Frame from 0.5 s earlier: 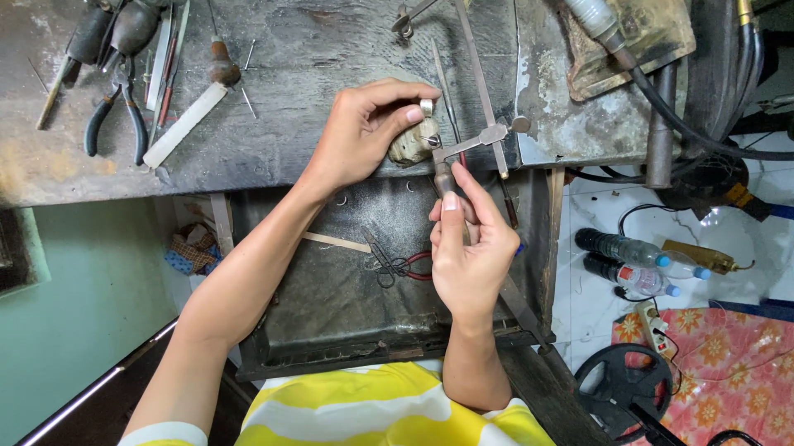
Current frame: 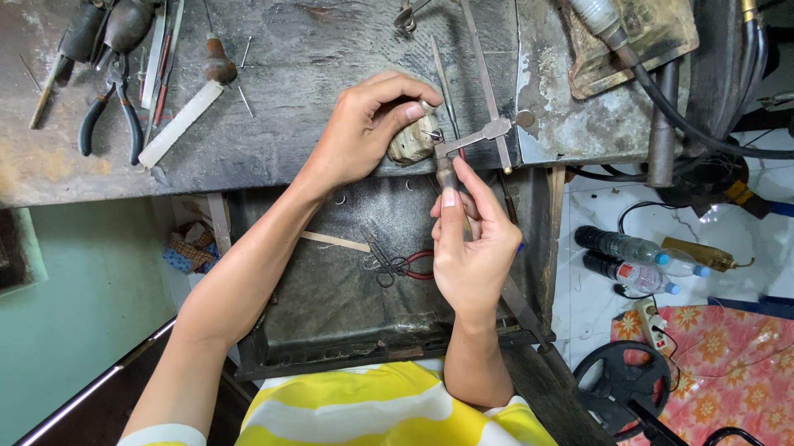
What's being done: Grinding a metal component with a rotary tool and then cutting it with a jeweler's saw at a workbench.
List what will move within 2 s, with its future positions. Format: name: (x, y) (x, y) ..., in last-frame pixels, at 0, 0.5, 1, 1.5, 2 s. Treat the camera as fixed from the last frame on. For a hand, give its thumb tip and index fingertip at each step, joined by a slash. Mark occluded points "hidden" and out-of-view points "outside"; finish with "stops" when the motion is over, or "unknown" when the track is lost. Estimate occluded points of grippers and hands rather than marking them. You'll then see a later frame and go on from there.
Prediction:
jeweler's saw with wooden handle: (480, 134) (468, 133) (464, 141) (461, 155) (470, 170)
right hand: (450, 193)/(457, 160) (444, 196)/(454, 164) (444, 204)/(453, 174) (443, 213)/(450, 185) (452, 230)/(462, 202)

